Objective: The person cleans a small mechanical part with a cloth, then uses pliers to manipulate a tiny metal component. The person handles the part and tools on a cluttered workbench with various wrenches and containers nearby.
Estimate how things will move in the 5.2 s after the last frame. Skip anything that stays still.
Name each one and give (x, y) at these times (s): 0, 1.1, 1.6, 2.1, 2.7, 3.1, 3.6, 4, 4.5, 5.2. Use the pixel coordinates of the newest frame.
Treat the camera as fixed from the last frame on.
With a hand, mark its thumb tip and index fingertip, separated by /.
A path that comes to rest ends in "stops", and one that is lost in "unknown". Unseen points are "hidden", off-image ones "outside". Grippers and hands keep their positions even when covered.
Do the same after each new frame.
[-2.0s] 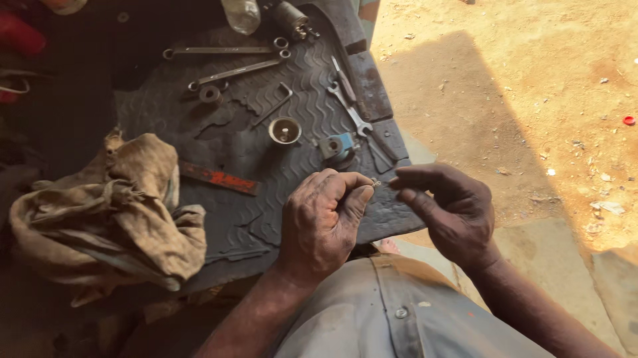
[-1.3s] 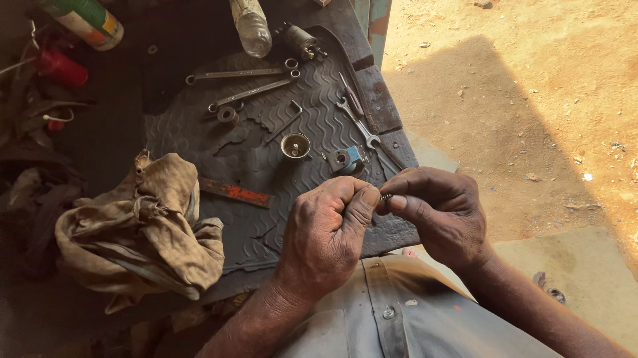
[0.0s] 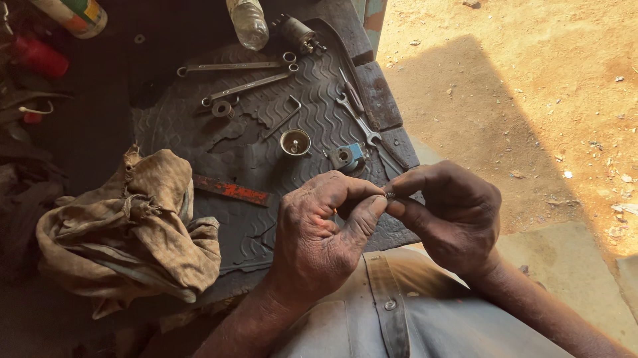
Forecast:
tiny metal coil spring: (389, 196) (384, 187) (388, 193) (387, 197) (391, 195) (388, 189) (385, 194) (380, 185) (345, 184) (295, 204)
left hand: (381, 200)/(377, 199) (373, 192)/(373, 186) (375, 198)/(376, 185) (377, 198)/(376, 185) (386, 200)/(381, 190) (380, 192)/(379, 186) (376, 195)/(376, 191) (370, 186)/(371, 182) (335, 188)/(342, 193) (282, 209)/(291, 215)
right hand: (393, 207)/(400, 189) (412, 198)/(413, 172) (403, 200)/(387, 195) (402, 206)/(390, 195) (397, 202)/(394, 195) (397, 200)/(400, 186) (394, 205)/(395, 195) (388, 193)/(386, 182) (351, 194)/(356, 186) (305, 211)/(305, 208)

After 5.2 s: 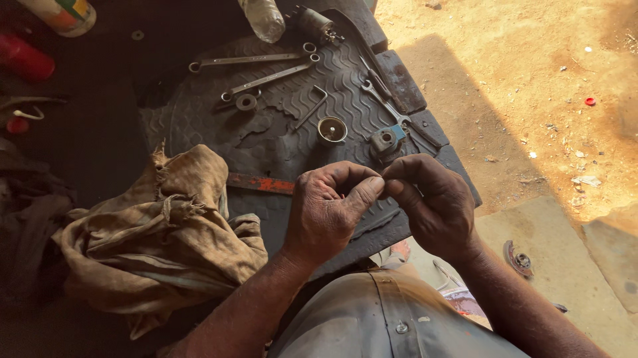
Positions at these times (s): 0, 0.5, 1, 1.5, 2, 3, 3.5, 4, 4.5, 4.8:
tiny metal coil spring: (383, 177) (364, 185) (298, 183) (309, 175) (307, 184) hidden hidden (300, 173) (301, 174) (306, 171)
left hand: (378, 181)/(381, 188) (351, 185)/(355, 190) (289, 176)/(295, 183) (305, 180)/(304, 178) (305, 189)/(303, 181) (314, 181)/(307, 177) (308, 182)/(307, 180) (302, 179)/(300, 176) (302, 176)/(301, 169) (310, 177)/(309, 170)
right hand: (389, 184)/(388, 181) (371, 192)/(370, 188) (361, 209)/(360, 190) (371, 228)/(364, 200) (370, 224)/(365, 214) (372, 294)/(369, 290) (313, 208)/(309, 201) (295, 192)/(291, 182) (306, 205)/(298, 192) (334, 223)/(323, 210)

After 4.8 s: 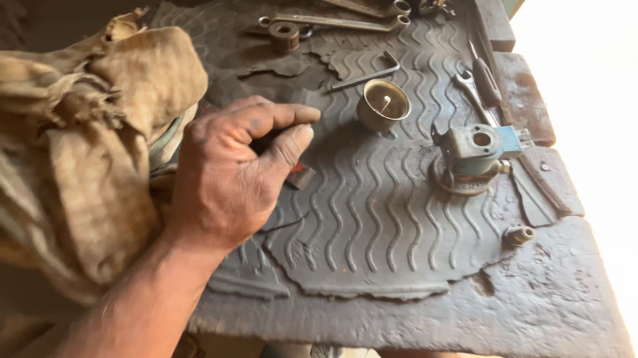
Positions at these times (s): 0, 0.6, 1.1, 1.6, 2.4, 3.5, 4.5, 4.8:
tiny metal coil spring: (307, 113) (331, 115) (347, 89) outside outside hidden hidden hidden
left hand: (309, 129)/(315, 120) (325, 119)/(331, 105) (337, 92)/(347, 76) outside outside unknown
right hand: (329, 265)/(322, 238) (387, 342)/(376, 301) outside outside outside outside outside outside

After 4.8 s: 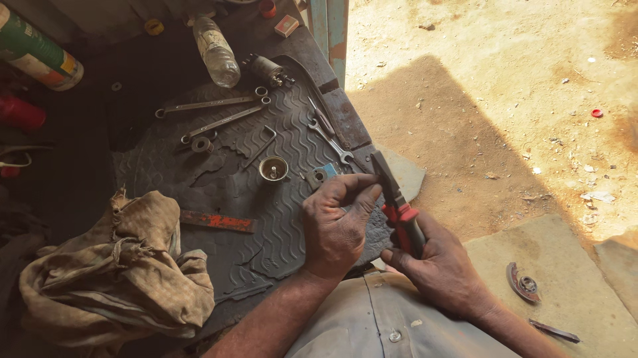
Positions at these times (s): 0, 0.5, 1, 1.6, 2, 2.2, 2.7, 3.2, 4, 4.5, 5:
red and black handled pliers: (399, 210) (424, 218) (424, 222) (408, 197) (331, 195) (312, 200) (288, 211) (262, 221) (262, 212) (276, 215) (279, 217)
left hand: (377, 190)/(374, 182) (409, 198)/(407, 192) (415, 200)/(412, 193) (393, 172)/(390, 169) (292, 176)/(284, 169) (265, 187)/(254, 180) (233, 201)/(223, 196) (205, 230)/(250, 209) (243, 212)/(265, 218) (207, 225)/(217, 204) (232, 206)/(227, 194)
right hand: (384, 252)/(390, 215) (407, 248)/(410, 231) (408, 257)/(411, 245) (391, 239)/(394, 235) (327, 244)/(318, 226) (308, 252)/(305, 237) (264, 249)/(272, 223) (250, 248)/(259, 257) (257, 230)/(261, 240) (259, 261)/(265, 267) (269, 267)/(267, 261)

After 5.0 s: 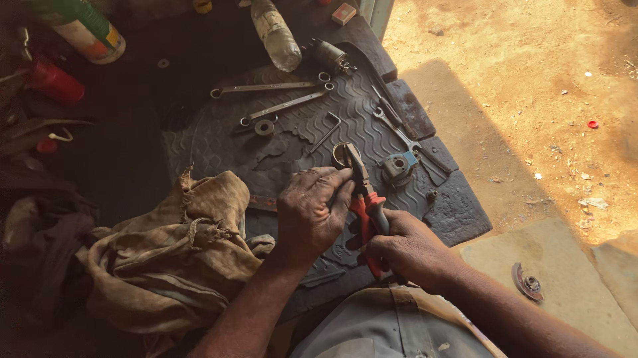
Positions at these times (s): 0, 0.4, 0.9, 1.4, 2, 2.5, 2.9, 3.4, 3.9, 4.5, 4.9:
tiny metal coil spring: hidden hidden hidden (364, 178) (446, 184) (539, 174) (534, 184) (446, 231) (410, 261) (385, 231) (340, 221)
red and black handled pliers: (368, 202) (349, 200) (331, 208) (348, 223) stops
left hand: (350, 184)/(348, 171) (328, 177)/(323, 170) (296, 156)/(292, 153) (356, 187)/(351, 176) (444, 189)/(447, 176) (539, 183)/(558, 169) (550, 194)/(531, 181) (445, 234)/(437, 232) (407, 269)/(404, 262) (369, 234)/(373, 232) (324, 227)/(331, 228)
right hand: (371, 250)/(361, 246) (353, 251)/(349, 243) (342, 237)/(338, 206) (379, 192)/(377, 187) (455, 192)/(451, 184) (532, 179)/(532, 171) (538, 180)/(542, 177) (455, 231)/(457, 228) (421, 264)/(410, 260) (374, 283)/(381, 255) (350, 267)/(356, 242)

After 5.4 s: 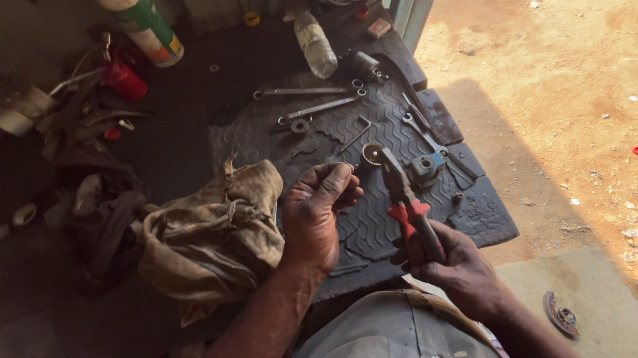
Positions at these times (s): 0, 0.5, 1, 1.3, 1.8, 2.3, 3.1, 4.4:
tiny metal coil spring: (356, 166) (392, 152) (393, 152) (394, 158) (393, 163) (394, 165) (386, 174) hidden
red and black handled pliers: (410, 212) (433, 204) (432, 203) (434, 206) (426, 215) (430, 216) (426, 222) (401, 216)
left hand: (341, 172)/(345, 173) (378, 152)/(382, 152) (380, 154)/(384, 155) (382, 161)/(387, 162) (381, 164)/(387, 167) (388, 171)/(391, 165) (378, 177)/(386, 175) (336, 183)/(343, 176)
right hand: (413, 269)/(403, 242) (430, 244)/(434, 215) (427, 239)/(430, 212) (428, 242)/(434, 216) (428, 251)/(431, 235) (433, 252)/(436, 239) (441, 268)/(437, 246) (408, 254)/(403, 243)

